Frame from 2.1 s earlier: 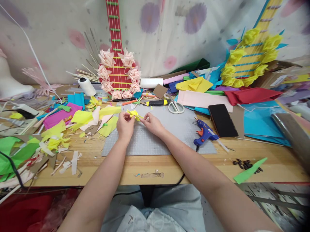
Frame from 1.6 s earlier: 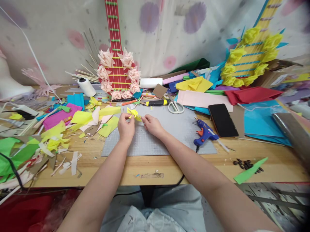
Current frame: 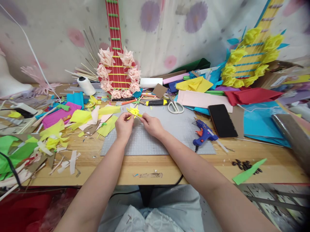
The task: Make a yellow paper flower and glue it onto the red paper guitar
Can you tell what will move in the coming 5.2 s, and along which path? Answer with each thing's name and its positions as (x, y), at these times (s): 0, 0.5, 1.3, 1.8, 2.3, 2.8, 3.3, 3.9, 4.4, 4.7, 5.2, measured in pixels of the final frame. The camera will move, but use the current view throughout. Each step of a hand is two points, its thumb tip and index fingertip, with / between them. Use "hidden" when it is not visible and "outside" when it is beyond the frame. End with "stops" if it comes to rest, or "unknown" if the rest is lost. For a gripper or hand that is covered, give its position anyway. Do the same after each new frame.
yellow paper flower: (135, 112) (135, 113) (135, 112) (134, 114) (135, 113) (135, 113) (135, 113) (135, 114) (134, 115) (134, 115) (126, 111)
left hand: (134, 116)/(133, 115) (133, 116)/(133, 115) (134, 114)/(131, 116) (134, 113)/(130, 117) (135, 115)/(133, 115) (134, 115)/(133, 115) (133, 116)/(133, 115) (133, 116)/(132, 115) (132, 117)/(132, 117) (132, 117)/(132, 117) (125, 114)/(124, 115)

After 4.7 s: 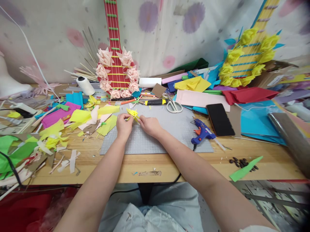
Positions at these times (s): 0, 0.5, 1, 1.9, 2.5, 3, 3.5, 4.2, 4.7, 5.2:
yellow paper flower: (133, 114) (125, 111) (136, 116) (138, 115) (137, 114) (139, 114) (140, 114) (139, 116) (139, 115) (137, 118)
thin wooden stick: (138, 118) (138, 118) (145, 114) (143, 115) (143, 114) (144, 115) (144, 115) (144, 113) stops
left hand: (131, 117)/(131, 117) (124, 114)/(123, 114) (131, 117)/(132, 121) (137, 120)/(135, 113) (136, 118)/(134, 113) (138, 118)/(137, 111) (138, 119)/(138, 111) (136, 121)/(139, 113) (138, 119)/(137, 112) (138, 121)/(135, 110)

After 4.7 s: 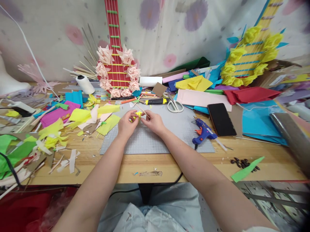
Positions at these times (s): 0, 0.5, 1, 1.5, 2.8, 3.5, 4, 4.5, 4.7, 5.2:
yellow paper flower: (139, 114) (137, 117) (138, 114) (140, 111) (141, 108) (140, 109) (136, 108) stops
thin wooden stick: (145, 113) (146, 112) (146, 116) (148, 114) (157, 104) (156, 105) (151, 108) (142, 114) stops
left hand: (138, 118)/(137, 111) (139, 121)/(136, 109) (135, 117)/(128, 108) (138, 115)/(138, 114) (135, 115)/(134, 112) (138, 115)/(132, 111) (133, 114)/(128, 112) (135, 116)/(130, 108) stops
right hand: (142, 119)/(141, 116) (143, 117)/(143, 117) (142, 120)/(141, 121) (144, 118)/(143, 118) (149, 110)/(146, 110) (147, 110)/(147, 113) (149, 109)/(148, 114) (143, 115)/(144, 120) (142, 116)/(143, 121) (141, 116)/(144, 120)

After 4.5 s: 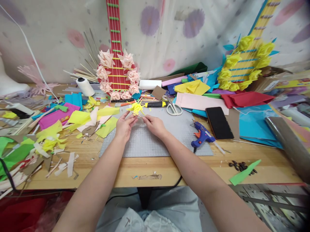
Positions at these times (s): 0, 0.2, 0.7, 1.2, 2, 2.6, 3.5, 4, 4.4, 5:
yellow paper flower: (136, 108) (136, 108) (135, 109) (133, 109) (133, 110) (132, 109) (140, 113) (140, 113) (134, 112) (132, 112)
thin wooden stick: (142, 117) (140, 117) (141, 118) (139, 119) (140, 119) (139, 119) (147, 124) (147, 124) (142, 120) (141, 119)
left hand: (134, 118)/(130, 110) (134, 117)/(128, 110) (134, 116)/(128, 111) (132, 115)/(122, 116) (133, 115)/(127, 115) (131, 114)/(125, 115) (139, 118)/(132, 116) (138, 117)/(129, 116) (133, 116)/(124, 117) (131, 116)/(126, 116)
right hand: (143, 118)/(143, 122) (142, 119)/(142, 124) (141, 119)/(144, 123) (139, 121)/(141, 124) (141, 120)/(142, 127) (140, 121)/(142, 124) (143, 114)/(146, 111) (144, 115)/(144, 112) (142, 121)/(145, 118) (142, 119)/(145, 122)

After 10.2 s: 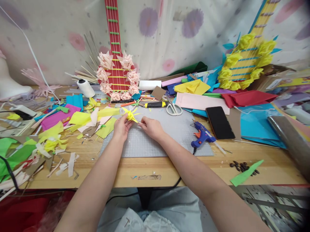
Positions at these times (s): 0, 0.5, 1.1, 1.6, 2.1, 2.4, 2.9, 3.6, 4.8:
yellow paper flower: (130, 115) (124, 114) (136, 118) (144, 113) (143, 115) stops
left hand: (127, 114)/(128, 114) (123, 113)/(122, 113) (136, 115)/(129, 114) (139, 122)/(137, 117) (138, 121)/(138, 119) (137, 121)/(138, 118) (137, 119)/(137, 117) (138, 119)/(138, 118) (136, 117)/(135, 116)
right hand: (139, 124)/(142, 124) (143, 124)/(144, 123) (140, 123)/(141, 123) (146, 118)/(149, 120) (146, 120)/(149, 122) (145, 121)/(148, 122) (146, 120)/(148, 121) (146, 121)/(148, 121) (144, 122)/(144, 122)

